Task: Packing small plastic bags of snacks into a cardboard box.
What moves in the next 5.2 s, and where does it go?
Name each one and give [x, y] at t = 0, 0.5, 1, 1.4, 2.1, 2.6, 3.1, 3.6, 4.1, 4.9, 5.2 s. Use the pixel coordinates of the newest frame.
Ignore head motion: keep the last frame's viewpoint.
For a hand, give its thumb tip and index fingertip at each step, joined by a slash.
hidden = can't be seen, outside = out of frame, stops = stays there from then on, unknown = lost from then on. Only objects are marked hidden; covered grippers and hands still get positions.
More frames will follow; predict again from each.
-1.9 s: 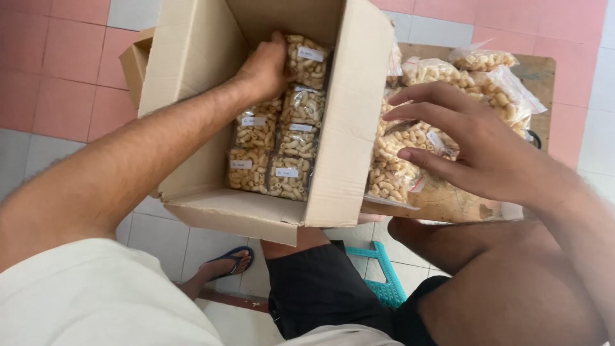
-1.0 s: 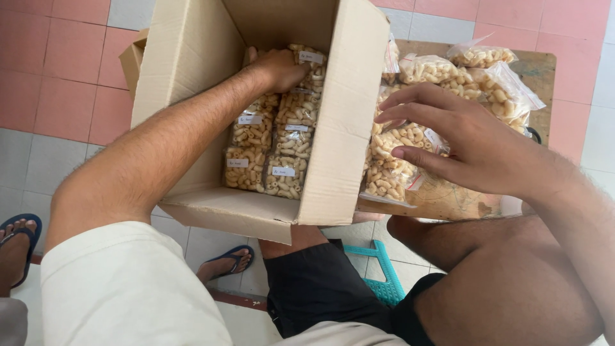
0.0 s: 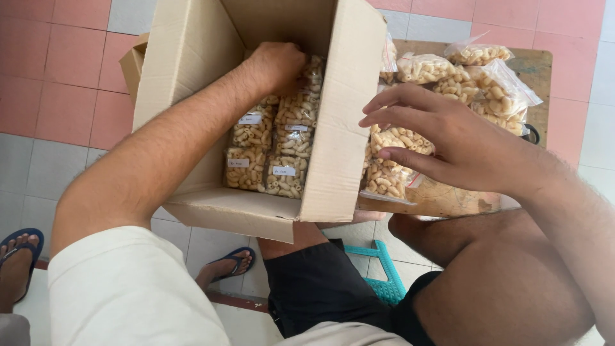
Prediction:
open cardboard box: [261, 111] [261, 111] [261, 111] [261, 111] [261, 111] [251, 114] [251, 103] [247, 99] [246, 103] [243, 115] [246, 111]
left hand: [305, 83]/[293, 75] [309, 94]/[289, 78] [302, 105]/[282, 84] [302, 105]/[289, 78] [353, 132]/[315, 103] [333, 162]/[316, 172] [339, 169]/[326, 159] [333, 161]/[327, 154] [335, 167]/[329, 161] [333, 178]/[330, 162] [335, 175]/[329, 161]
right hand: [384, 154]/[362, 129] [387, 161]/[367, 136] [392, 185]/[369, 153] [397, 176]/[374, 147] [393, 214]/[369, 169] [400, 235]/[380, 197] [463, 221]/[448, 187] [471, 222]/[460, 189] [467, 213]/[455, 183] [437, 171]/[432, 145] [442, 166]/[444, 150]

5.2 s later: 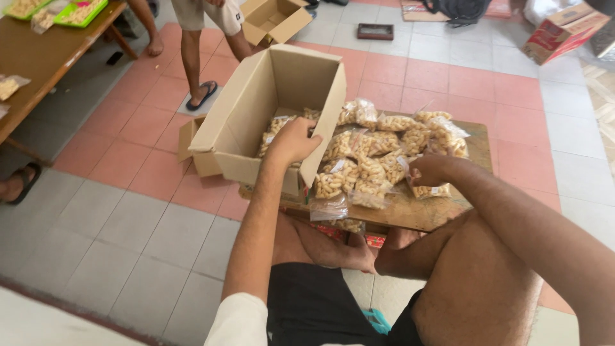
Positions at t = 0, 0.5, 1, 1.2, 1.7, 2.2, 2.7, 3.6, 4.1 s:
small labelled snack bag: hidden [420, 162] [421, 129] [415, 126] [419, 125] [423, 124] [427, 124] [423, 122] [414, 102]
right hand: [409, 185]/[410, 177] [414, 170]/[418, 166] [413, 144]/[421, 130] [406, 136]/[416, 124] [410, 135]/[419, 124] unknown

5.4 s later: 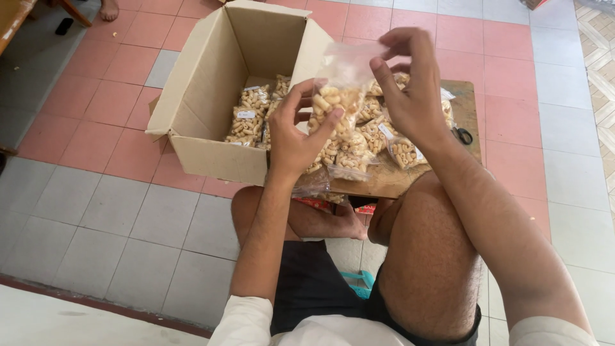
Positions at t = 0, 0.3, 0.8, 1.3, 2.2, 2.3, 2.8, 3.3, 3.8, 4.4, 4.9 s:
small labelled snack bag: [340, 96] [341, 87] [349, 92] [329, 95] [318, 118] [315, 116] [349, 92] [259, 47] [261, 70] [261, 77] [262, 85]
left hand: [339, 110]/[323, 83] [354, 107]/[335, 77] [332, 100]/[322, 79] [310, 103]/[307, 99] [283, 107]/[290, 116] [288, 109]/[292, 114] [338, 116]/[324, 75] [230, 45]/[240, 41] [242, 70]/[241, 47] [245, 79]/[247, 75] [254, 80]/[258, 82]
right hand: [375, 55]/[382, 46] [336, 97]/[336, 70] [365, 70]/[345, 78] [341, 90]/[360, 34] [318, 150]/[313, 94] [321, 140]/[316, 97] [351, 111]/[365, 72] [356, 84]/[363, 61] [353, 111]/[344, 96] [350, 118]/[338, 103] [348, 121]/[335, 105]

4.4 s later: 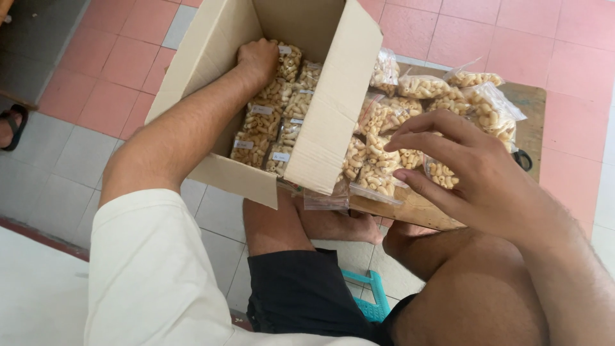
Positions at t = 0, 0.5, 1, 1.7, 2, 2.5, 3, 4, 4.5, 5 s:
open cardboard box: [269, 91] [269, 91] [269, 91] [269, 91] [269, 91] [269, 91] [247, 93] [248, 93] [240, 95] [242, 98]
small labelled snack bag: [286, 60] [287, 70] [287, 69] [285, 73] [278, 76] stops
small labelled snack bag: [442, 173] [442, 173] [442, 173] [442, 173] [442, 173] [442, 173] [442, 173] [442, 173] [457, 183] [444, 187]
left hand: [268, 61]/[270, 55] [278, 64]/[283, 65] [278, 99]/[287, 70] [278, 102]/[291, 54] [282, 94]/[290, 63] [337, 128]/[299, 129] [309, 143]/[306, 133] [313, 145]/[306, 131] stops
right hand: [399, 173]/[385, 149] [396, 175]/[381, 149] [418, 305]/[408, 312] [385, 258]/[374, 257] [382, 208]/[370, 197] [376, 222]/[372, 204] [377, 209]/[372, 187] [458, 156]/[451, 149] [429, 185]/[435, 181] [438, 179]/[437, 175]

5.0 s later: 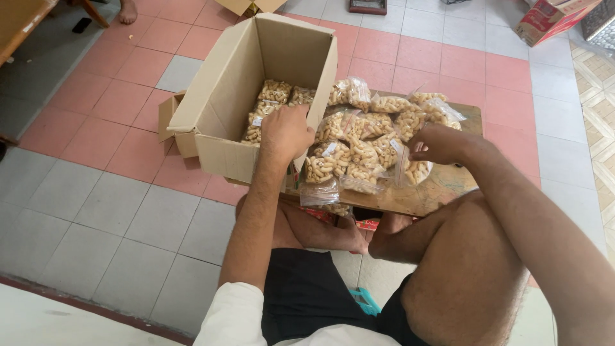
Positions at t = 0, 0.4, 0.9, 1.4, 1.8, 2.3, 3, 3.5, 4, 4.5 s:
small labelled snack bag: [413, 167] [370, 121] [364, 98] [354, 109] [359, 111] [353, 116] [353, 124] [342, 139] [333, 134] [334, 133]
left hand: [310, 129]/[307, 121] [317, 126]/[305, 121] [311, 92]/[305, 100] [350, 111]/[347, 100] [358, 113]/[350, 98] [342, 110]/[339, 99] [340, 116]/[335, 118] [313, 126]/[316, 145] [299, 115]/[307, 134] [313, 131]/[310, 128]
right hand: [408, 158]/[407, 159] [386, 123]/[394, 96] [379, 87]/[378, 86] [364, 98]/[365, 92] [359, 98]/[360, 95] [355, 101]/[354, 99] [354, 110]/[352, 102] [361, 110]/[344, 118] [337, 143]/[322, 114] [332, 175]/[329, 110]

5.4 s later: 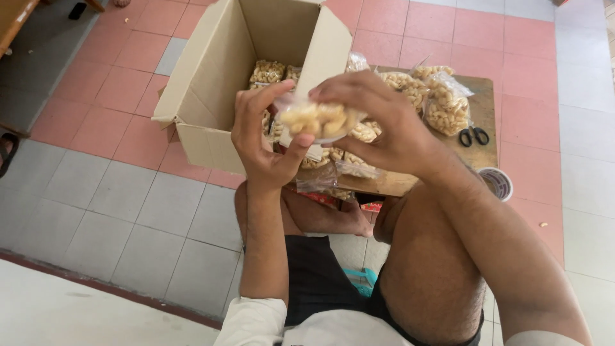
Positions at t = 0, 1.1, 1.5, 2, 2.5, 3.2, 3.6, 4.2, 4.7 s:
small labelled snack bag: [318, 117] [265, 56] [270, 64] [270, 70] [264, 63] stops
small labelled snack bag: [361, 138] [361, 138] [361, 138] [361, 138] [361, 138] [360, 129] [364, 93] [344, 108] [325, 115]
left hand: [307, 137]/[293, 93] [270, 55]/[259, 38] [272, 63]/[258, 56] [267, 60]/[267, 59] [302, 112]/[281, 119] [295, 113]/[281, 119] [295, 109]/[281, 119] [302, 109]/[280, 122] [306, 121]/[312, 113]
right hand: [322, 142]/[320, 96] [365, 119]/[358, 79] [363, 134]/[345, 100] [375, 108]/[361, 84] [376, 119]/[367, 123] [364, 141]/[367, 130] [368, 78]/[351, 49] [333, 101]/[340, 70] [316, 95]/[327, 46]

